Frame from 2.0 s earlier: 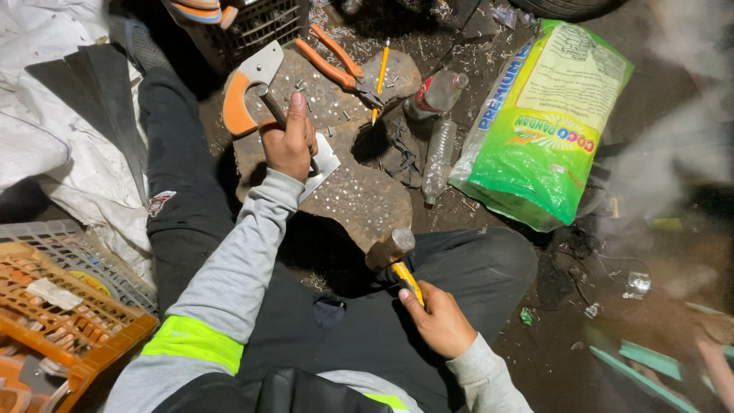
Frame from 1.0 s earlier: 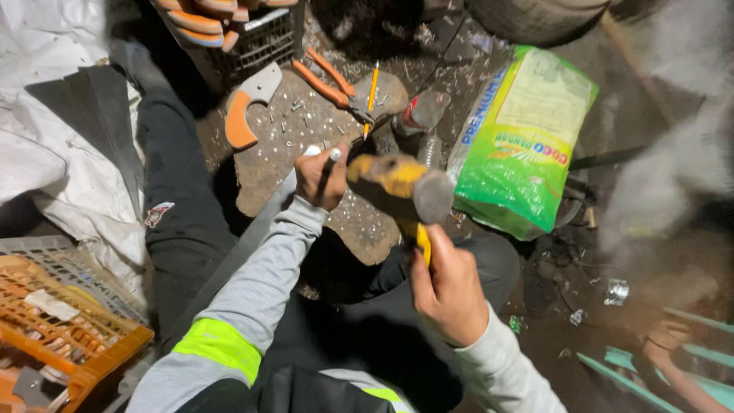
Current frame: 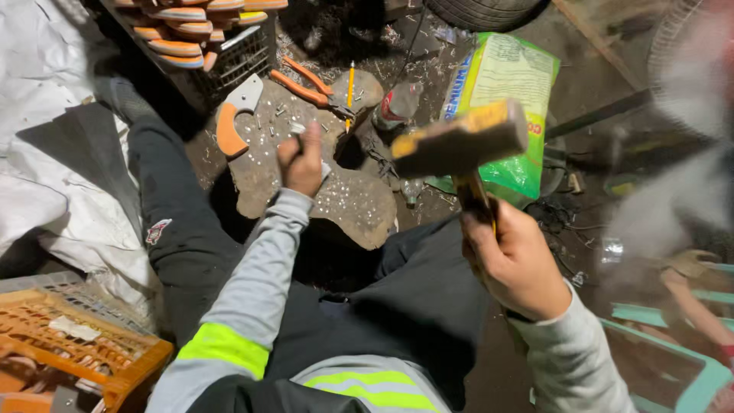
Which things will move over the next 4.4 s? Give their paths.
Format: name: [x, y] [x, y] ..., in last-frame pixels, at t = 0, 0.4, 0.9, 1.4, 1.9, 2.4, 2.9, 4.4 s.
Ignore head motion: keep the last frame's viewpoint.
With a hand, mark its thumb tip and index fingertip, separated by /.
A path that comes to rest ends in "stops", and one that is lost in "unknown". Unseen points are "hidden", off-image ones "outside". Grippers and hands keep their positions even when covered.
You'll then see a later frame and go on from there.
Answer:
yellow-handled hammer: [471, 186] [347, 190] [379, 204] [356, 177] [334, 166] [340, 170] [347, 198] [352, 192]
dark metal punch: [302, 145] [283, 140] [257, 245] [255, 215] [252, 216] [237, 218] [265, 294] [298, 190]
steel saw blade: [262, 226] [262, 226] [273, 218] [269, 227] [263, 230] [252, 229] [253, 247] [405, 204]
orange and gray saw handle: [232, 109] [232, 109] [232, 109] [232, 109] [232, 109] [232, 109] [232, 109] [229, 191]
left hand: [313, 125]/[317, 157] [282, 116]/[294, 152] [281, 235]/[275, 213] [278, 214]/[252, 225] [275, 209]/[254, 220] [255, 213]/[240, 216] [258, 249]/[262, 266] [226, 169]/[237, 152]
right hand: [467, 221]/[466, 233] [350, 203]/[364, 198] [376, 216]/[387, 216] [351, 191]/[360, 193] [330, 180]/[343, 181] [336, 180]/[349, 182] [342, 206]/[354, 188] [368, 196]/[395, 198]

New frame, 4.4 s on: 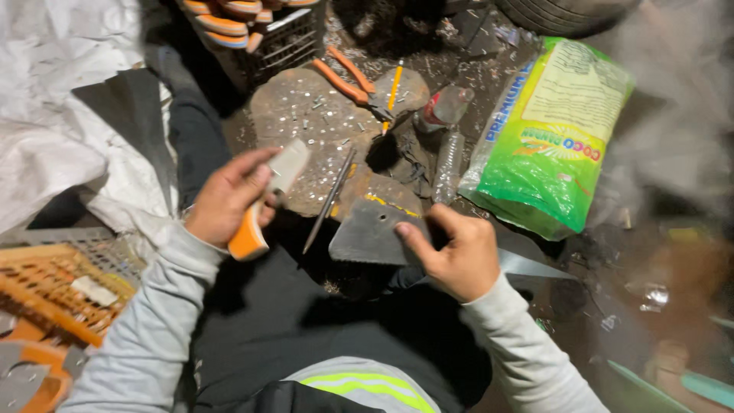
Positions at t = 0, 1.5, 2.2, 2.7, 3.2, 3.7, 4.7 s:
steel saw blade: [442, 247] [462, 277] [464, 283] [496, 279] [511, 283] [526, 272] [466, 225]
orange and gray saw handle: [262, 197] [313, 296] [311, 304] [330, 296] [335, 296] [333, 290] [266, 131]
left hand: [263, 173]/[277, 155] [322, 316]/[349, 265] [319, 325]/[348, 276] [340, 319]/[372, 264] [333, 317]/[379, 266] [337, 312]/[377, 257] [281, 134]/[265, 106]
right hand: [402, 227]/[431, 232] [382, 280]/[423, 274] [380, 286]/[425, 279] [409, 276]/[455, 266] [425, 277]/[470, 264] [419, 275]/[470, 266] [449, 202]/[465, 210]

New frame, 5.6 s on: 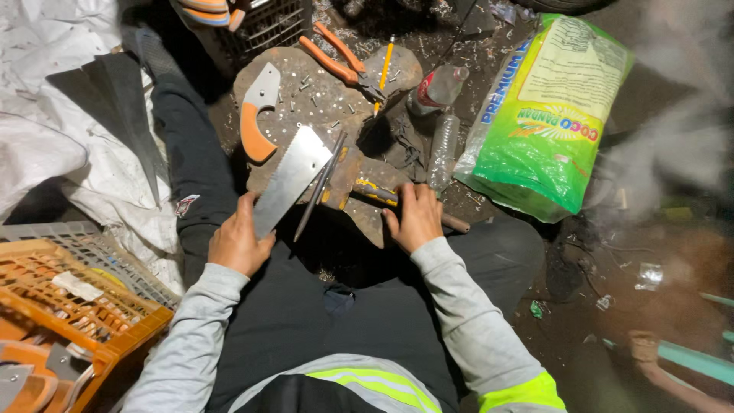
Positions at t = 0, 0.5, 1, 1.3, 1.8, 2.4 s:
yellow-handled hammer: [375, 193] [398, 172] [406, 190] [405, 193] [409, 195] [418, 198]
dark metal punch: [320, 186] [320, 186] [347, 179] [337, 177] [276, 216] [281, 139]
steel saw blade: [264, 212] [257, 213] [269, 209] [269, 209] [270, 207] [292, 200]
left hand: [276, 231]/[257, 187] [321, 198]/[305, 174] [346, 191]/[335, 179] [329, 187]/[325, 175] [279, 230]/[259, 216] [295, 137]/[288, 163]
right hand: [388, 213]/[401, 192] [400, 198]/[413, 200] [401, 215]/[407, 225] [402, 220]/[405, 230] [402, 218]/[403, 231] [413, 214]/[416, 234]

